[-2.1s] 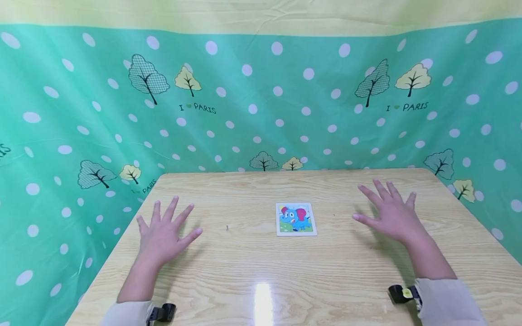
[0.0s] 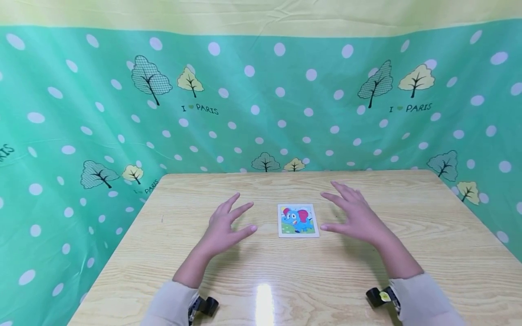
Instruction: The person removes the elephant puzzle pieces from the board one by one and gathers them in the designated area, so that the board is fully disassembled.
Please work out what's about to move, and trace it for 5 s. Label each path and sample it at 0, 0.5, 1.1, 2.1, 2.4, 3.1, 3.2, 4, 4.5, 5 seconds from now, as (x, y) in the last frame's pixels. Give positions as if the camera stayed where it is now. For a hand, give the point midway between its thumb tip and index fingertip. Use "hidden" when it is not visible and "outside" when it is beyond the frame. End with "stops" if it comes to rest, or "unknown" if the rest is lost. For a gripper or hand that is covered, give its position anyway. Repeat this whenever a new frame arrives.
left hand: (250, 217) (261, 217) (270, 215) (281, 216) (281, 214) (280, 214) (281, 214) (282, 215) (280, 212) (277, 210)
right hand: (320, 211) (311, 211) (304, 213) (293, 216) stops

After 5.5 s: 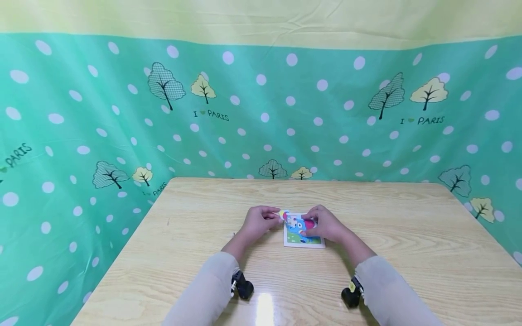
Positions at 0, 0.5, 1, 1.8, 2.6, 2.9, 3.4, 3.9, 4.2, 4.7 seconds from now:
yellow puzzle piece with pink ear: (284, 216) (276, 213) (269, 208) (261, 202) stops
left hand: (279, 218) (270, 214) (263, 209) (255, 202) (256, 203) (257, 203) (259, 202) (264, 205) (269, 210) (275, 218)

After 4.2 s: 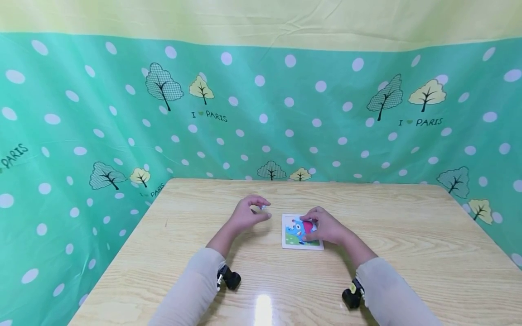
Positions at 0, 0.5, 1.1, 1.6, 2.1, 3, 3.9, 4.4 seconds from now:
left hand: (267, 212) (273, 219) (287, 231) stops

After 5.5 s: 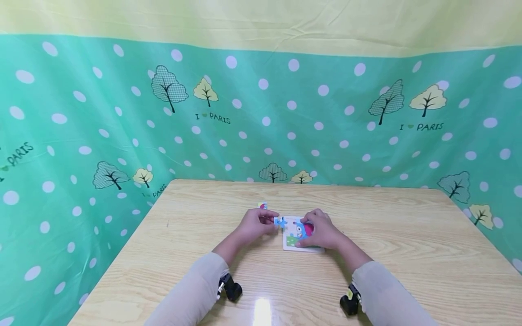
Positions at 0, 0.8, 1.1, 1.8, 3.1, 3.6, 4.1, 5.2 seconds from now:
blue puzzle piece with elephant trunk: (280, 223) (261, 213) (255, 208) stops
left hand: (275, 224) (256, 216) (250, 212) (243, 207) (246, 207) (246, 207) (251, 208) (273, 219)

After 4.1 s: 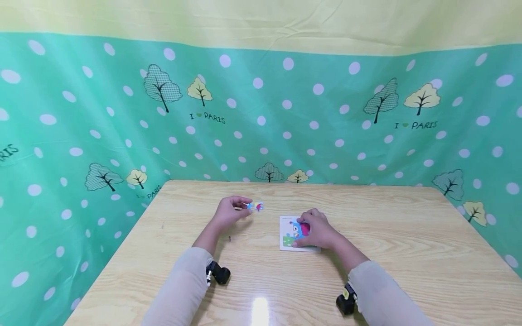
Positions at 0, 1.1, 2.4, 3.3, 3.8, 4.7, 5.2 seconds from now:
left hand: (247, 208) (269, 219) (288, 242) stops

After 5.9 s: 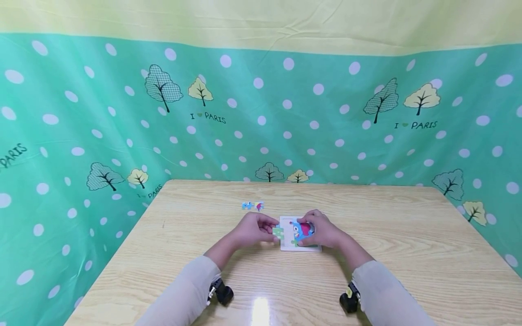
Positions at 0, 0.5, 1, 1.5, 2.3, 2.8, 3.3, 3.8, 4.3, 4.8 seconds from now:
green puzzle piece with grass: (278, 233) (270, 230) (259, 223) (247, 214) (231, 205) stops
left hand: (275, 235) (267, 232) (257, 225) (242, 215) (226, 206) (226, 206) (227, 206) (228, 207) (229, 211) (249, 212)

